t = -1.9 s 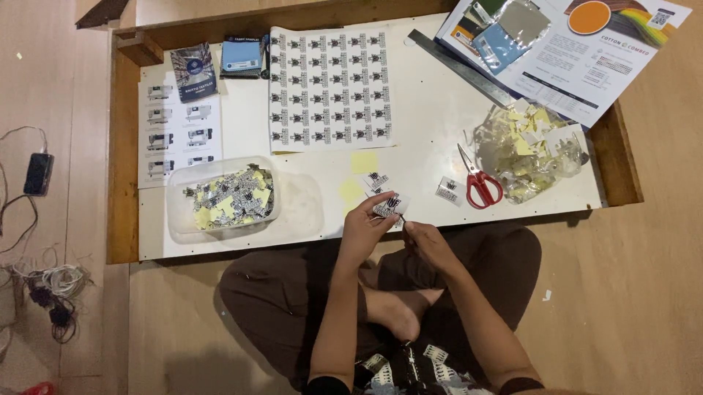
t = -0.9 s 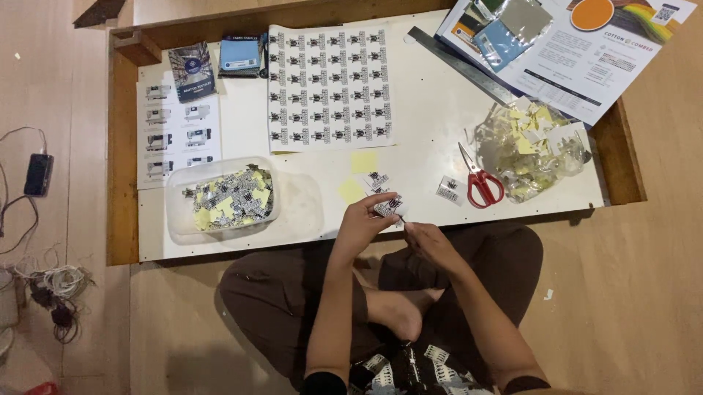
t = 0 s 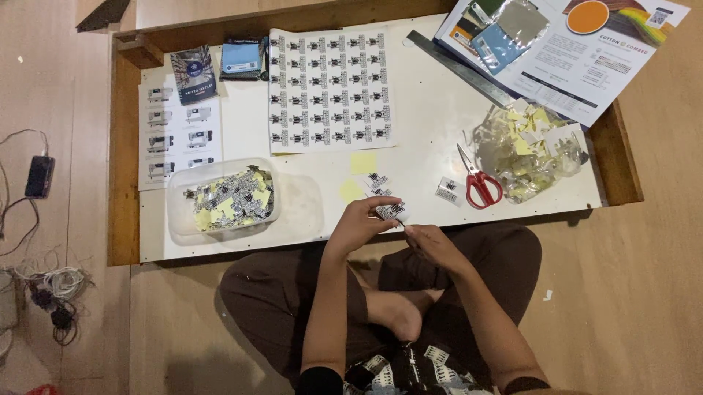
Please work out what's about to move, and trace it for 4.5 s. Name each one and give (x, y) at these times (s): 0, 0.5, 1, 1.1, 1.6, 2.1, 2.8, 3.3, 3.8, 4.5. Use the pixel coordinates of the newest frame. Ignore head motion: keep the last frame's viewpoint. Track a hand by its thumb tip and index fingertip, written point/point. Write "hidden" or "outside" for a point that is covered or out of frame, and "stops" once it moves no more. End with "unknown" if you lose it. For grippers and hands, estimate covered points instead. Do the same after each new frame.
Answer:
black thread snips: (403, 226) (404, 225) (413, 219) (415, 217) (410, 226) (407, 233) (406, 240) (409, 243) (406, 240) (412, 236)
small printed logo label: (389, 210) (389, 209) (377, 202) (370, 206) (367, 219) (389, 219) (387, 215) (393, 225) (396, 226) (402, 223)
left hand: (396, 223)/(399, 198) (396, 223)/(399, 197) (385, 216)/(383, 188) (381, 215)/(375, 194) (372, 221)/(370, 209) (378, 221)/(381, 208) (381, 219)/(376, 203) (394, 233)/(390, 212) (401, 235)/(395, 214) (405, 226)/(397, 212)
right hand: (407, 226)/(417, 249) (406, 224)/(417, 252) (416, 222)/(405, 226) (418, 222)/(410, 226) (405, 233)/(401, 244) (397, 234)/(411, 269) (408, 233)/(401, 261) (407, 235)/(409, 264) (408, 238)/(413, 265) (417, 232)/(415, 262)

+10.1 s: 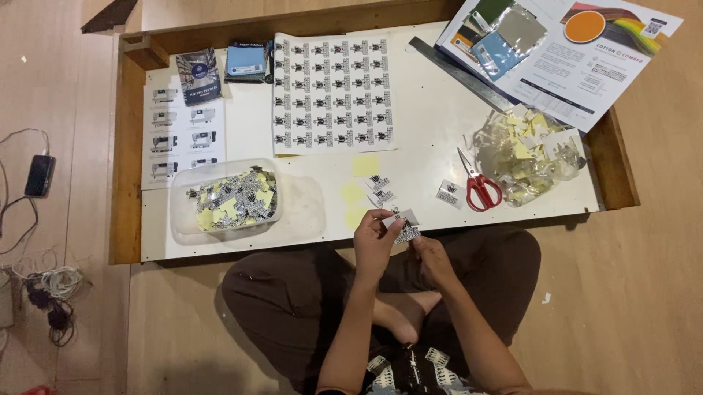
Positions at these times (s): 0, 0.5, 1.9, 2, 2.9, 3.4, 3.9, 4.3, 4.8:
black thread snips: (414, 246) (415, 246) (410, 228) (424, 232) (554, 135) (522, 173) (423, 222) (424, 228) (431, 224)
small printed logo label: (404, 226) (406, 225) (393, 225) (391, 227) (404, 254) (404, 242) (403, 243) (402, 246) (401, 230)
left hand: (401, 222)/(392, 217) (402, 220)/(394, 218) (397, 225)/(390, 214) (391, 224)/(383, 214) (409, 252)/(400, 237) (410, 237)/(403, 227) (409, 240)/(406, 228) (408, 245)/(403, 232) (400, 235)/(392, 224)
right hand: (416, 236)/(419, 259) (418, 236)/(414, 256) (417, 233)/(419, 250) (424, 230)/(424, 250) (532, 141)/(535, 154) (504, 178)/(498, 187) (407, 234)/(407, 232) (409, 239)/(409, 236) (412, 231)/(413, 226)

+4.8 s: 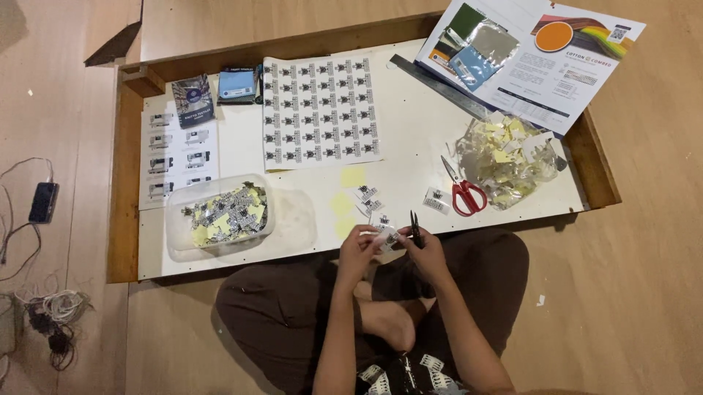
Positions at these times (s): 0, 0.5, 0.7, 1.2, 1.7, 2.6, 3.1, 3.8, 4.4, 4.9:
black thread snips: (415, 229) (411, 232) (412, 232) (388, 247) (392, 252) (393, 253) (392, 251) (395, 248) (402, 256) (402, 257)
small printed logo label: (386, 237) (384, 238) (380, 235) (368, 235) (373, 234) (374, 237) (374, 238) (377, 240) (391, 248) (393, 247)
left hand: (384, 241)/(377, 231) (368, 233)/(378, 230) (379, 237)/(376, 228) (381, 238)/(371, 224) (383, 241)/(372, 227) (383, 242)/(373, 226) (384, 242)/(373, 227) (387, 246)/(379, 229) (390, 242)/(386, 233) (394, 242)/(389, 232)
right hand: (397, 237)/(399, 233) (393, 243)/(394, 233) (395, 240)/(395, 231) (395, 246)/(385, 261) (395, 247)/(395, 270) (393, 253)/(396, 279) (394, 252)/(397, 272) (396, 253)/(398, 273) (400, 249)/(402, 272) (404, 248)/(403, 267)

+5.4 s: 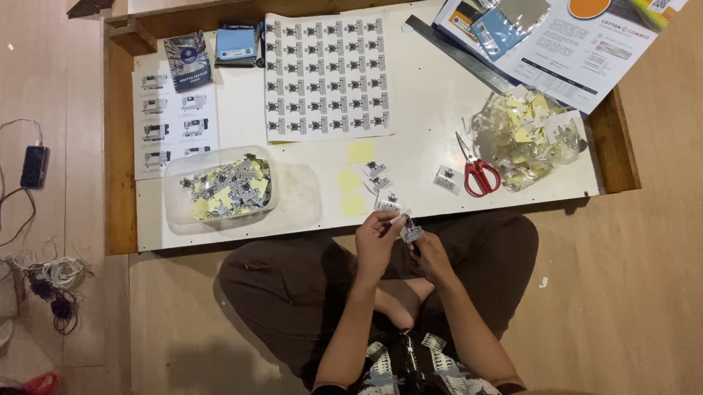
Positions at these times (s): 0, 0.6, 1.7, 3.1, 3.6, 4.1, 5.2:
black thread snips: (414, 246) (413, 246) (411, 234) (411, 230) stops
small printed logo label: (409, 229) (408, 229) (398, 230) (402, 229) (399, 231) (395, 236) (389, 235)
left hand: (403, 217)/(398, 213) (403, 219)/(397, 214) (398, 219)/(391, 208) (404, 218)/(392, 212) (401, 220)/(388, 210) (397, 225)/(385, 207) (390, 230)/(385, 206)
right hand: (414, 234)/(413, 252) (415, 236)/(412, 256) (418, 234)/(404, 245) (418, 233)/(403, 240) (420, 231)/(410, 249) (415, 235)/(423, 255) (421, 234)/(409, 246)

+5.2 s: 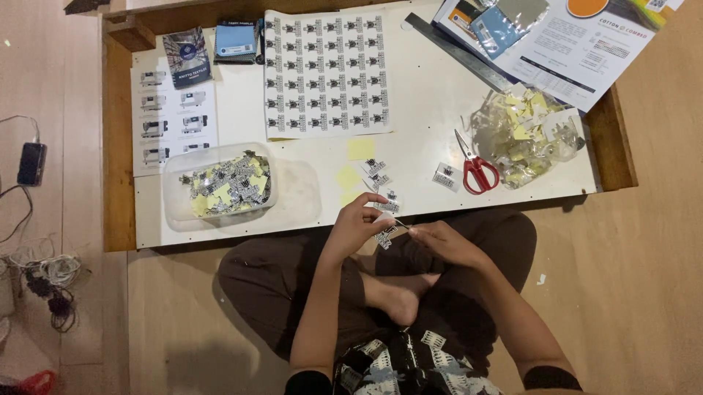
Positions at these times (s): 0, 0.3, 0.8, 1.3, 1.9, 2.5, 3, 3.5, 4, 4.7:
small printed logo label: (388, 230) (385, 230) (388, 210) (389, 210) (388, 211) (389, 209) (393, 204) (389, 203) (391, 205) (395, 207)
left hand: (389, 226)/(384, 202) (388, 224)/(383, 202) (397, 212)/(386, 196) (402, 211)/(388, 198) (401, 215)/(388, 197) (401, 216)/(389, 195) (387, 206)/(388, 201) (395, 209)/(385, 196) stops
right hand: (419, 230)/(408, 242) (418, 233)/(404, 242) (419, 223)/(414, 241) (417, 223)/(419, 243) (418, 223)/(422, 245) (419, 226)/(425, 245) (414, 226)/(418, 246) (411, 225)/(398, 236) (409, 225)/(418, 245) (410, 225)/(420, 247)

